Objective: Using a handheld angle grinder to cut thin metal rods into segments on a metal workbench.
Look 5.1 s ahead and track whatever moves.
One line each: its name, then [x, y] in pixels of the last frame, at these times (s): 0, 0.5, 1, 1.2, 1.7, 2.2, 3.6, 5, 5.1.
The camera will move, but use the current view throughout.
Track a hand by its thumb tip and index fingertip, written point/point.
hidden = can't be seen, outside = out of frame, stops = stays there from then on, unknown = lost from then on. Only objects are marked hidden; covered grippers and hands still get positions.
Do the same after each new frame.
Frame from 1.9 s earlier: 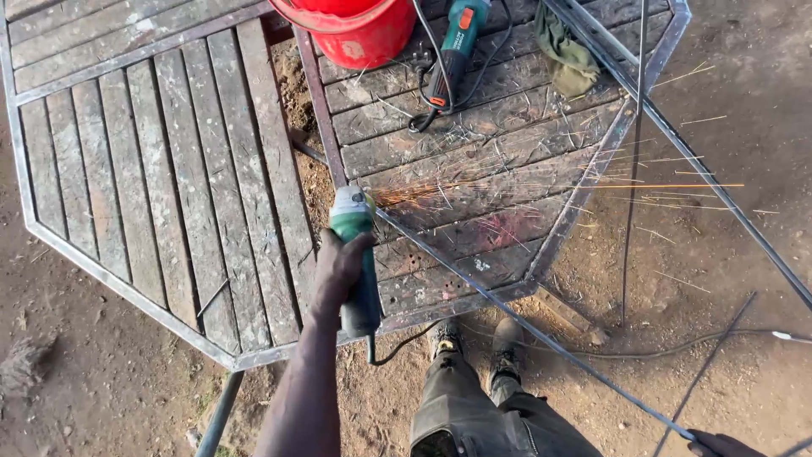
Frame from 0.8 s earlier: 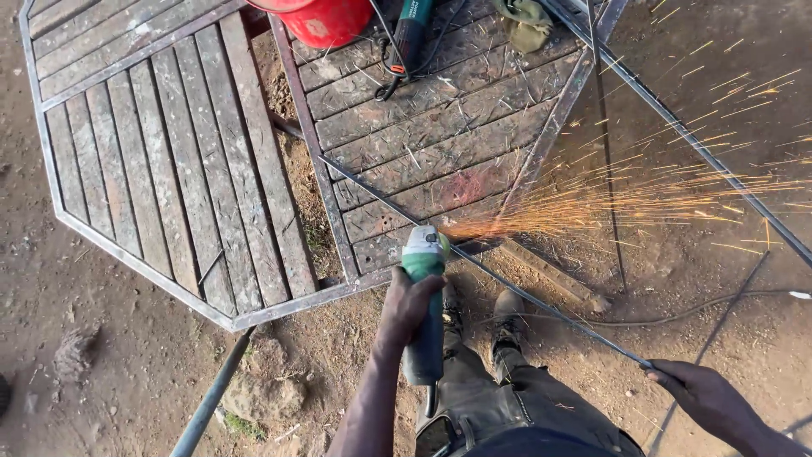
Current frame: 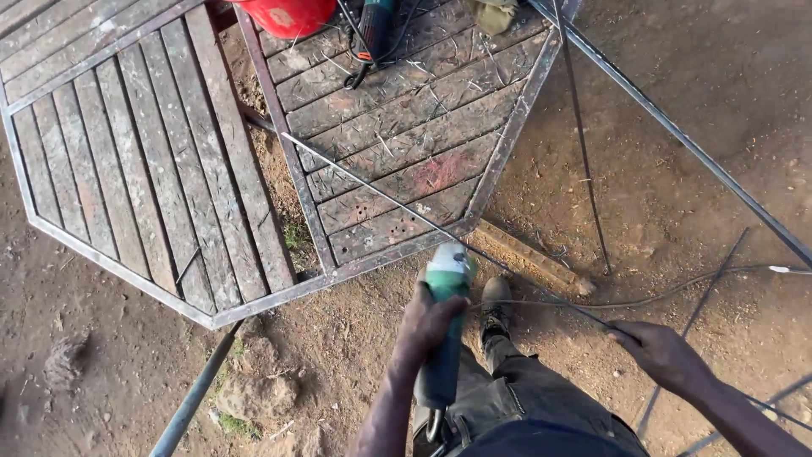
green angle grinder with yellow disc: [443, 324] [381, 344] [311, 365] [299, 370] [289, 365] [271, 348] [238, 242] [371, 298] [376, 299]
long thin metal rod: [533, 286] [497, 266] [345, 209] [297, 206] [315, 205] [369, 210] [412, 231] [429, 240] [428, 240]
left hand: [464, 302]/[434, 276] [397, 324]/[379, 326] [316, 345]/[309, 349] [305, 354]/[298, 349] [296, 348]/[288, 349] [274, 326]/[268, 331] [244, 217]/[240, 218] [387, 270]/[367, 274] [394, 271]/[373, 274]
right hand: [610, 333]/[605, 323] [580, 315]/[576, 298] [382, 229]/[382, 218] [345, 223]/[339, 209] [352, 216]/[345, 195] [544, 274]/[555, 230] [574, 280]/[582, 268] [553, 281]/[553, 273] [552, 280]/[551, 274]

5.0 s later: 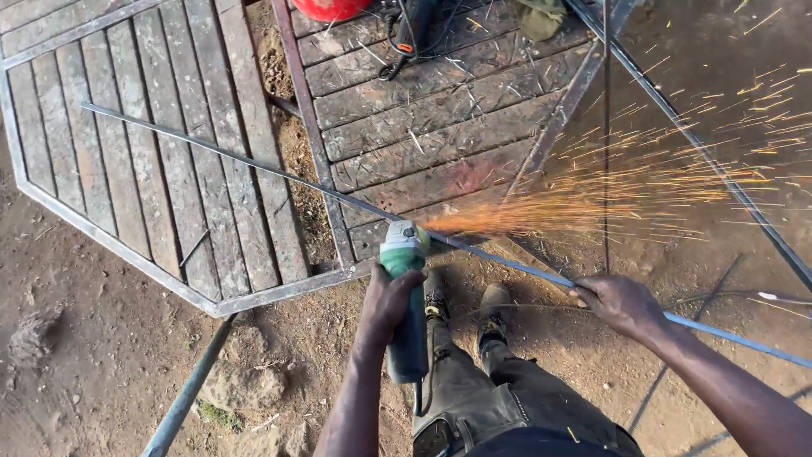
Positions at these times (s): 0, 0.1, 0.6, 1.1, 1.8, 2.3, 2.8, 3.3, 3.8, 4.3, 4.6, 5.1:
green angle grinder with yellow disc: [405, 300] [409, 300] [463, 327] [458, 362] [369, 340] [319, 273] [329, 246] [372, 267] [348, 261] [370, 270] [402, 280] [424, 290]
long thin metal rod: [450, 242] [450, 242] [460, 246] [447, 231] [315, 177] [296, 176] [294, 176] [299, 180] [291, 176] stops
left hand: [426, 272]/[399, 274] [433, 274]/[404, 274] [492, 299]/[459, 297] [483, 341]/[465, 319] [383, 321]/[363, 319] [337, 263]/[315, 257] [350, 241]/[320, 234] [396, 266]/[363, 253] [373, 255]/[339, 249] [396, 271]/[365, 259] [423, 283]/[392, 265] [444, 297]/[413, 280]
right hand: [577, 294]/[576, 286] [577, 293]/[574, 286] [581, 296]/[576, 291] [573, 288]/[568, 278] [507, 245]/[524, 214] [605, 313]/[596, 294] [596, 316]/[581, 294] [586, 308]/[575, 302] [580, 312]/[576, 311] [578, 311]/[571, 309] [573, 312]/[566, 310] [563, 307]/[558, 310]

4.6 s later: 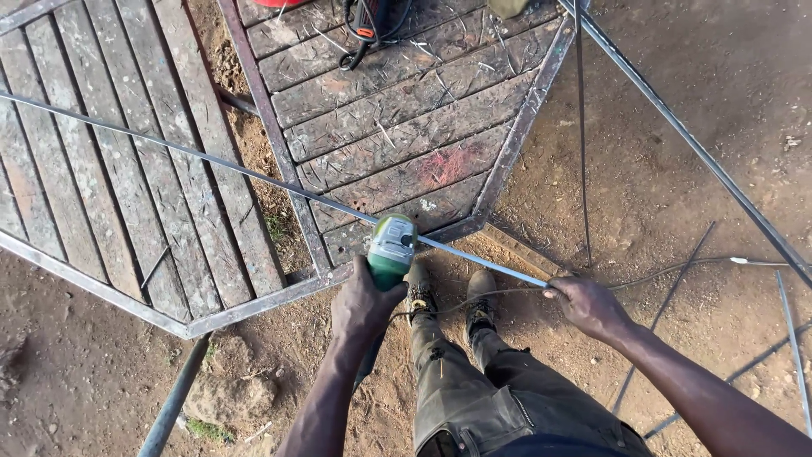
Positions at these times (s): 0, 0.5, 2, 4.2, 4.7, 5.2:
green angle grinder with yellow disc: [383, 286] [407, 293] [292, 263] hidden hidden [252, 320]
long thin metal rod: [260, 176] [259, 177] [237, 173] hidden hidden hidden
left hand: [405, 287]/[372, 270] [429, 300]/[395, 284] [319, 255]/[281, 250] unknown

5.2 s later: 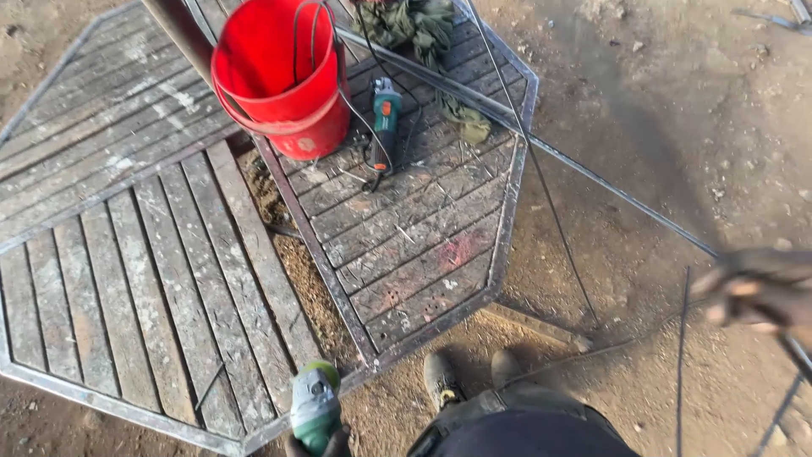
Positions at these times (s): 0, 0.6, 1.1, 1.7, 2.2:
green angle grinder with yellow disc: [316, 416] [356, 403] [355, 316] [382, 320] [430, 339]
long thin metal rod: hidden [540, 325] [528, 317] [531, 319] [519, 321]
left hand: [344, 427]/[307, 422] [370, 372]/[344, 381] [367, 293]/[343, 303] [396, 297]/[369, 304] [447, 314]/[415, 323]
right hand: [715, 299]/[695, 292] [729, 391]/[733, 408] [727, 374]/[730, 388] [716, 366]/[717, 379] [711, 366]/[708, 378]

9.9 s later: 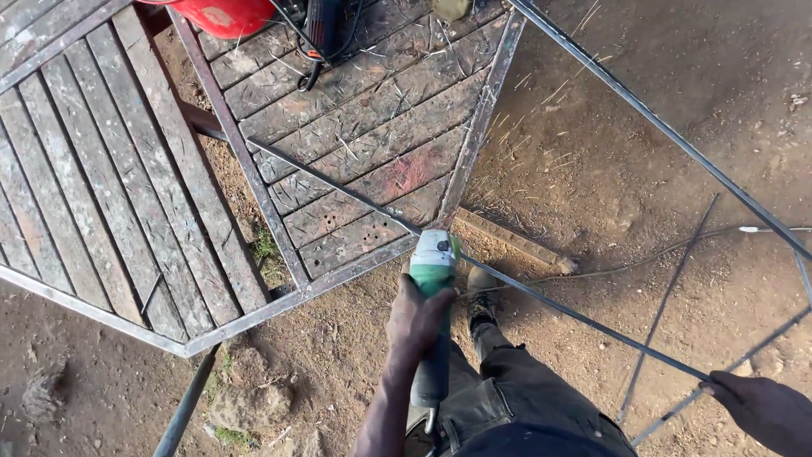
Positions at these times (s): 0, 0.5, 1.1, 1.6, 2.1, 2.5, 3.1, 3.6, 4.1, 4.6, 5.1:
green angle grinder with yellow disc: [431, 314] [329, 257] [348, 261] [405, 294] [474, 335] [428, 359] [322, 372] [297, 383] [262, 373] [161, 264] [180, 254]
long thin dark metal rod: [501, 275] [501, 269] [503, 269] [500, 262] [513, 263] [492, 224] [370, 224] [290, 214] [292, 207] [311, 211] [300, 213]
left hand: [451, 291]/[418, 282] [346, 232]/[320, 238] [367, 240]/[339, 239] [429, 276]/[400, 269] [503, 328]/[471, 306] [457, 352]/[428, 331] [335, 355]/[318, 345] [305, 365]/[293, 361] [264, 348]/[259, 341] [161, 236]/[160, 241] [186, 226]/[187, 233]
right hand: [707, 384]/[709, 387] [713, 377]/[713, 375] [709, 376]/[712, 375] [702, 369]/[712, 384] [695, 362]/[698, 366] [668, 333]/[668, 332] [486, 283]/[490, 259] [335, 227]/[333, 210] [507, 269]/[524, 221] [570, 281]/[575, 273] [585, 290]/[588, 272]

